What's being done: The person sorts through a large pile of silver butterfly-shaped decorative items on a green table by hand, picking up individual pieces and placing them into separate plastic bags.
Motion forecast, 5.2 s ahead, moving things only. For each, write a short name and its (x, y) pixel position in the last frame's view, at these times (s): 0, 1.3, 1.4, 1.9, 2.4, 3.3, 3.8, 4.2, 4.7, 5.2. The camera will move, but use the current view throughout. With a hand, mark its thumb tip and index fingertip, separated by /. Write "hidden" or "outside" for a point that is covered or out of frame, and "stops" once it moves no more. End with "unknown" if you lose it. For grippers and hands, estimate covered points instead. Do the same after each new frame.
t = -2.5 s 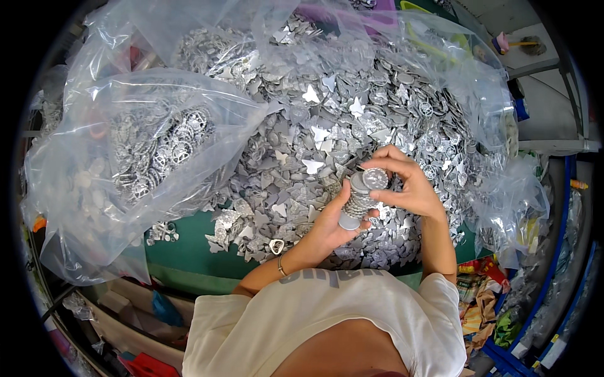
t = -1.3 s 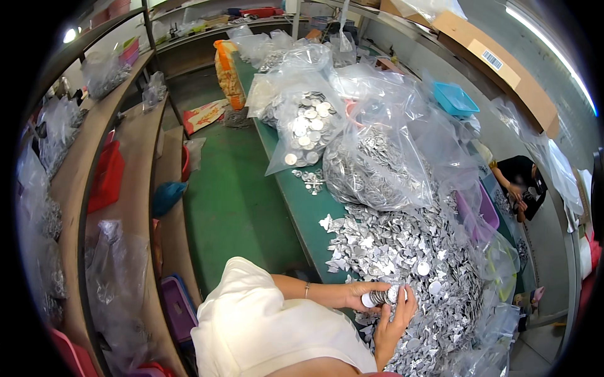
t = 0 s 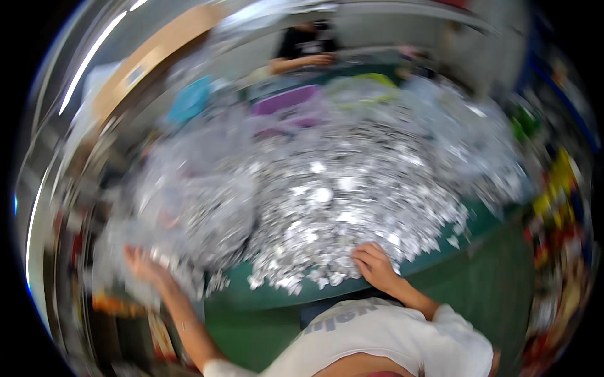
plain silver disc: hidden (401, 222) (401, 222) (401, 222) (394, 222) (383, 221) (375, 215) (375, 218) stops
left hand: (137, 246)/(127, 243) outside outside outside unknown
right hand: (357, 261)/(355, 257) (386, 253)/(384, 247) (387, 252)/(385, 246) (392, 246)/(391, 241) (406, 215)/(407, 208) (389, 216)/(382, 208) (378, 214)/(378, 203) (378, 217)/(378, 207) stops

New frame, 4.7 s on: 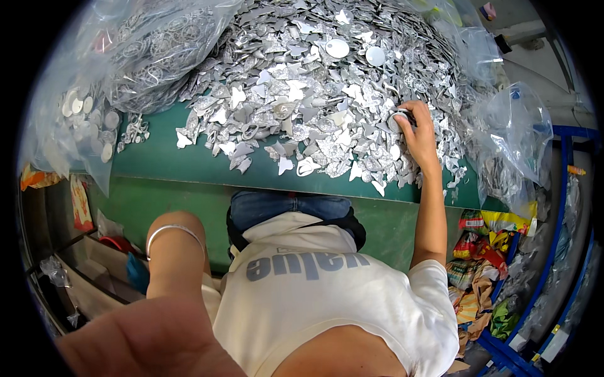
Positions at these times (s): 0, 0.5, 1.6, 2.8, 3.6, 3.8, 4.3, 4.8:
plain silver disc: (399, 120) (400, 119) (402, 120) hidden (431, 119) (442, 111) (408, 118) (354, 132)
plain silver disc: (337, 49) (337, 49) (337, 49) (337, 49) (337, 49) (337, 49) (340, 46) (322, 134)

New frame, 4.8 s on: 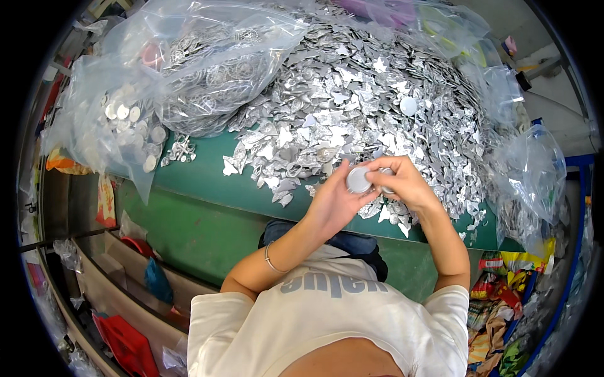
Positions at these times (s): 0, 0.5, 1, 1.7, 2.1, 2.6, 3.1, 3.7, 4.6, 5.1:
plain silver disc: (359, 180) (359, 194) (357, 192) hidden hidden hidden hidden hidden hidden hidden
plain silver disc: (409, 107) (416, 113) (360, 186) (346, 233) (328, 236) (336, 235) (360, 238) (386, 239) (403, 217) (408, 214)
embossed silver medallion: hidden hidden hidden hidden hidden hidden hidden hidden (405, 204) (403, 185)
left hand: (346, 162)/(366, 161) (361, 182)/(374, 171) (351, 171)/(370, 169) (357, 215)/(366, 214) (334, 205)/(344, 217) (333, 202)/(333, 224) (358, 213)/(368, 212) (380, 215)/(385, 227) (395, 204)/(395, 206) (393, 187)/(395, 190)
right hand: (369, 175)/(362, 172) (403, 113)/(412, 110) (408, 175)/(405, 171) (367, 178)/(369, 159) (408, 164)/(414, 156) (411, 195)/(416, 181) (444, 199)/(449, 193) (427, 214)/(431, 212) (450, 220)/(460, 219) (414, 197)/(432, 180)

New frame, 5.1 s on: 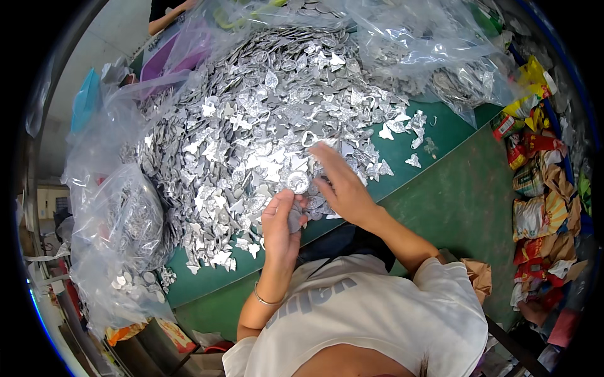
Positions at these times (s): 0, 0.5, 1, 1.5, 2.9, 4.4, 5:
plain silver disc: (294, 219) (294, 217) (296, 217) (275, 227) (214, 236) hidden hidden
embossed silver medallion: (297, 182) (298, 182) (306, 184) (286, 196) hidden hidden hidden
left hand: (288, 193)/(294, 193) (288, 194)/(293, 193) (296, 194)/(301, 195) (275, 209)/(280, 207) (189, 224)/(203, 205) (282, 189)/(281, 169) (281, 131)/(279, 110)
right hand: (318, 181)/(316, 153) (378, 122)/(382, 110) (329, 162)/(327, 147) (306, 184)/(297, 179) (279, 221)/(271, 197) (424, 122)/(426, 114) (330, 130)/(336, 110)

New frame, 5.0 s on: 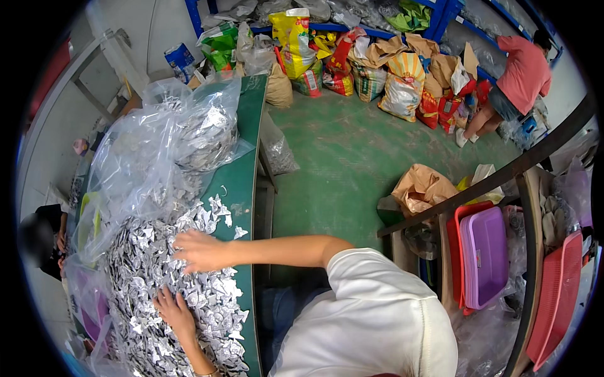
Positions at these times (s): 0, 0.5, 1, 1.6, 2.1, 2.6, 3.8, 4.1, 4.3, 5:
small curved metal piece: hidden hidden hidden (228, 193) (201, 246) (285, 79) (421, 24) (471, 53) (493, 70) hidden
left hand: (177, 299)/(163, 289) (191, 318)/(178, 307) (205, 338)/(195, 331) (236, 344)/(222, 339) (204, 257)/(193, 248) (272, 86)/(274, 79) (418, 24)/(419, 28) (467, 50)/(468, 53) (490, 66)/(491, 69) (465, 87)/(465, 88)
right hand: (190, 273)/(180, 258) (209, 323)/(189, 308) (213, 237)/(206, 231) (227, 189)/(224, 190) (206, 239)/(200, 239) (296, 76)/(285, 72) (427, 24)/(424, 23) (473, 53)/(472, 52) (496, 70)/(493, 70) (509, 148)/(508, 147)

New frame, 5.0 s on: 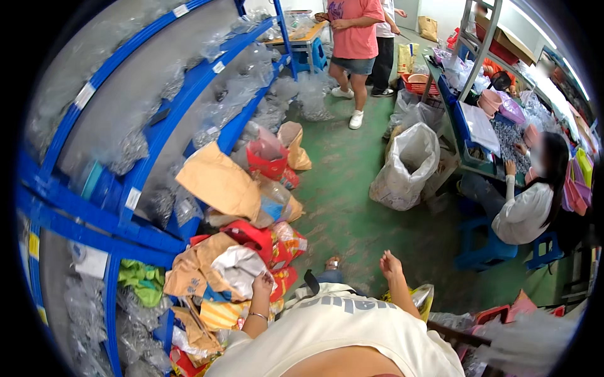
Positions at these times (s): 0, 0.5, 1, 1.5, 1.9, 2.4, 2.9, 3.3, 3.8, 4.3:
small curved metal piece: hidden hidden hidden (340, 51) (330, 27) (306, 48) hidden hidden hidden hidden
left hand: (263, 270)/(265, 272) (303, 228)/(305, 230) (309, 211)/(309, 214) (303, 158)/(304, 160) (331, 137)/(333, 139) (343, 121)/(346, 122) (337, 122)/(341, 123) (353, 114)/(357, 114) (370, 108)/(373, 106) (369, 114)/(374, 116)
right hand: (387, 251)/(384, 254) (429, 249)/(429, 251) (384, 102)/(379, 102) (343, 51)/(340, 51) (332, 28)/(330, 27) (307, 47)/(306, 49) (264, 53)/(263, 55) (261, 57)/(261, 57) (252, 69)/(251, 68) (258, 72)/(258, 73)

